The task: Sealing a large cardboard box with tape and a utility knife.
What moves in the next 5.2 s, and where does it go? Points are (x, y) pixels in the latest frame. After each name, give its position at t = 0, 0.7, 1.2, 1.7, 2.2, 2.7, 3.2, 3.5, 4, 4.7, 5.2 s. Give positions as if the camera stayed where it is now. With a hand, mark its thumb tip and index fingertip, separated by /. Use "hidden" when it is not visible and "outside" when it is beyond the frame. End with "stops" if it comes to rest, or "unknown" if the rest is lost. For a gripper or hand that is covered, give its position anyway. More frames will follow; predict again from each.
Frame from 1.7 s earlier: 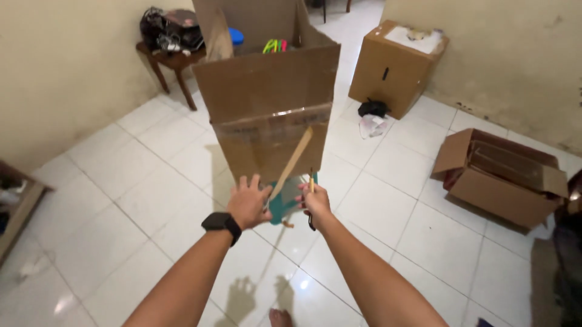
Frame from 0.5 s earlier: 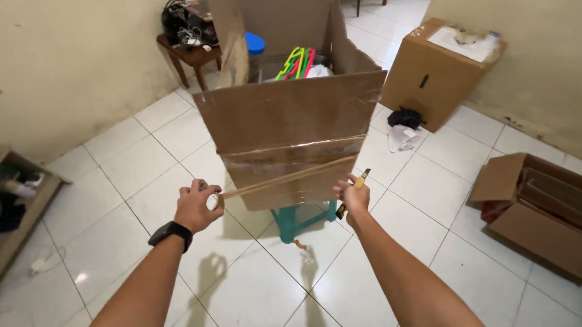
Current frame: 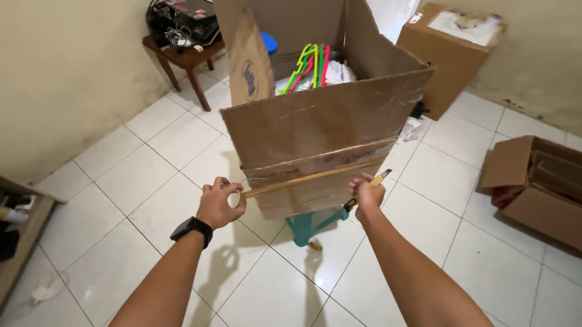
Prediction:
roll of brown packing tape: (232, 199) (235, 193) (235, 190) (237, 188) (237, 186) (234, 186) (185, 196) (186, 210) (269, 231) (351, 239) (313, 224)
yellow utility knife: (372, 185) (288, 195) (399, 169) (285, 212) (267, 205) (272, 219) (249, 187) (339, 171) (320, 212) (393, 219) (414, 198)
left hand: (242, 206)/(242, 192) (245, 199)/(245, 184) (244, 199)/(245, 183) (247, 196)/(246, 189) (253, 191)/(251, 187) (250, 196)/(247, 191) (201, 203)/(199, 200) (203, 220)/(204, 214) (279, 244)/(281, 226) (371, 250)/(329, 211) (320, 265)/(309, 231)
right hand: (359, 184)/(362, 174) (291, 201)/(274, 191) (386, 169)/(391, 163) (272, 204)/(278, 216) (267, 205)/(267, 212) (275, 226)/(273, 230) (259, 189)/(244, 176) (341, 179)/(324, 175) (302, 213)/(302, 201) (366, 224)/(367, 223) (393, 192)/(391, 192)

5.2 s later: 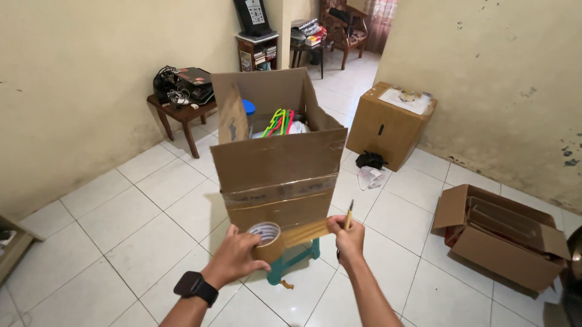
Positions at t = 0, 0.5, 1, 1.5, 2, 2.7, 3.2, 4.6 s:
roll of brown packing tape: (266, 241) (264, 216) (270, 219) (267, 224) (268, 228) (271, 225) (268, 223) (268, 222)
yellow utility knife: (347, 223) (360, 195) (349, 196) (344, 197) (348, 201) (350, 196) (348, 196) (337, 194)
left hand: (269, 273)/(262, 247) (272, 239)/(265, 228) (283, 235)/(280, 233) (279, 239)/(276, 239) (279, 243)/(276, 245) (283, 239)/(279, 242) (279, 238)/(275, 239) (278, 236)/(273, 239)
right hand: (332, 219)/(331, 219) (348, 190)/(346, 190) (338, 195)/(337, 192) (333, 197)/(332, 195) (335, 201)/(334, 199) (337, 192)/(337, 190) (336, 194)/(336, 191) (328, 190)/(335, 183)

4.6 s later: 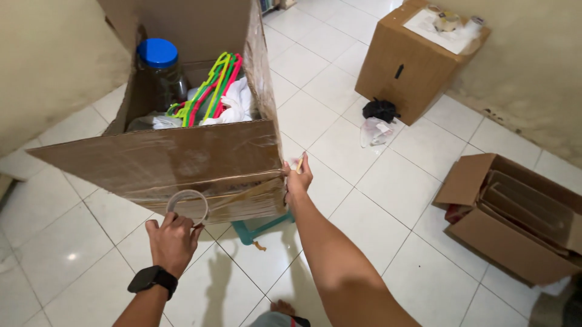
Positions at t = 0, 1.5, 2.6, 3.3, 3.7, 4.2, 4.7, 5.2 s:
roll of brown packing tape: (187, 208) (142, 203) (132, 184) (136, 177) (134, 174) (132, 172) (132, 173) (142, 176)
yellow utility knife: (298, 167) (306, 183) (296, 221) (300, 220) (273, 191) (261, 185) (222, 193) (212, 198)
left hand: (200, 227)/(191, 230) (152, 229)/(146, 220) (141, 206)/(130, 200) (141, 197)/(131, 192) (140, 194)/(129, 189) (139, 191)/(131, 187) (112, 182)/(123, 177) (123, 189)/(131, 180)
right hand: (286, 163)/(299, 151) (301, 175)/(309, 169) (295, 207)/(305, 200) (292, 209)/(297, 200) (274, 177)/(276, 174) (259, 176)/(258, 173) (230, 177)/(232, 176) (212, 187)/(205, 182)

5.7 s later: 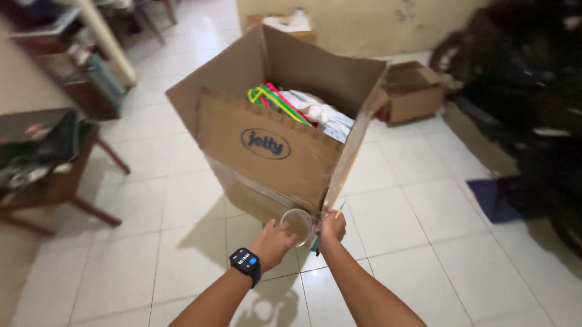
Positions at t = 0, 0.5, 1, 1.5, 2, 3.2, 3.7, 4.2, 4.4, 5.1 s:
roll of brown packing tape: (296, 226) (283, 211) (262, 201) (246, 179) (223, 154) (221, 129) (229, 132) (245, 126) (244, 125) (255, 133)
yellow utility knife: (336, 218) (339, 223) (324, 234) (313, 234) (308, 225) (339, 233) (270, 180) (278, 175) (276, 176) (243, 194)
left hand: (282, 248)/(293, 242) (264, 228)/(276, 223) (246, 210)/(255, 207) (225, 184)/(237, 185) (212, 171)/(214, 162) (214, 143)/(210, 137) (219, 146)/(218, 140) (230, 123)/(237, 126) (229, 121)/(237, 125) (244, 127)/(247, 132)
right hand: (331, 214)/(327, 211) (333, 220)/(339, 213) (321, 228)/(323, 222) (313, 226)/(316, 225) (304, 215)/(318, 219) (340, 225)/(354, 226) (265, 176)/(279, 178) (274, 170)/(287, 167) (276, 171)/(289, 172) (242, 185)/(251, 203)

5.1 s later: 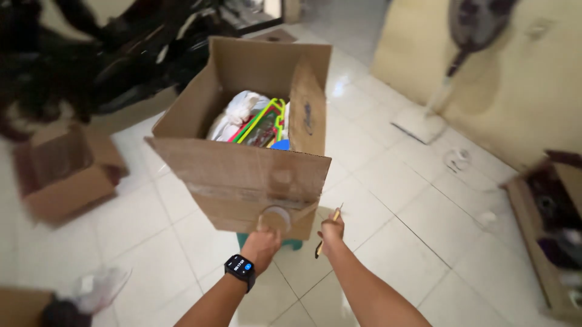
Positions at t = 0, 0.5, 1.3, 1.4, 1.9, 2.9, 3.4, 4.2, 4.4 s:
roll of brown packing tape: (276, 221) (223, 206) (193, 196) (191, 197) (191, 197) (203, 181) (198, 164) (195, 126) (201, 118)
yellow utility knife: (333, 221) (343, 253) (338, 233) (338, 232) (332, 229) (258, 209) (243, 205) (233, 215) (234, 218)
left hand: (265, 247)/(271, 239) (212, 227)/(221, 219) (179, 212)/(183, 214) (176, 211)/(180, 213) (181, 211)/(178, 211) (186, 189)/(193, 189) (180, 174)/(185, 179) (184, 135)/(184, 132) (189, 125)/(188, 121)
right hand: (326, 224)/(336, 210) (336, 250)/(353, 238) (326, 230)/(341, 218) (333, 227)/(344, 217) (323, 226)/(336, 211) (252, 203)/(268, 203) (243, 196)/(255, 188) (231, 208)/(252, 207) (230, 211)/(246, 212)

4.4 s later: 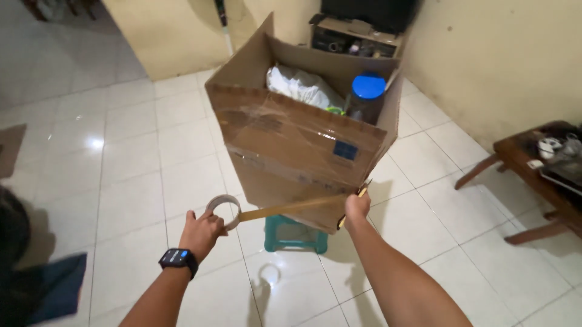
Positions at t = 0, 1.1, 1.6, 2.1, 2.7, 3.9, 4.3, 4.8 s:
roll of brown packing tape: (224, 212) (208, 156) (211, 152) (212, 148) (215, 148) (178, 148) (179, 160) (237, 206)
yellow utility knife: (359, 195) (358, 217) (331, 205) (279, 187) (240, 180) (242, 181) (230, 162) (273, 190)
left hand: (226, 231)/(218, 231) (202, 169)/(201, 168) (205, 165)/(203, 164) (205, 165)/(225, 149) (208, 168)/(222, 158) (176, 151)/(181, 142) (170, 144)/(183, 139) (244, 195)/(256, 190)
right hand: (353, 198)/(355, 185) (350, 213)/(363, 203) (327, 200)/(344, 201) (273, 183)/(294, 188) (234, 181)/(235, 188) (235, 191)/(238, 190) (221, 159)/(216, 163) (247, 190)/(255, 189)

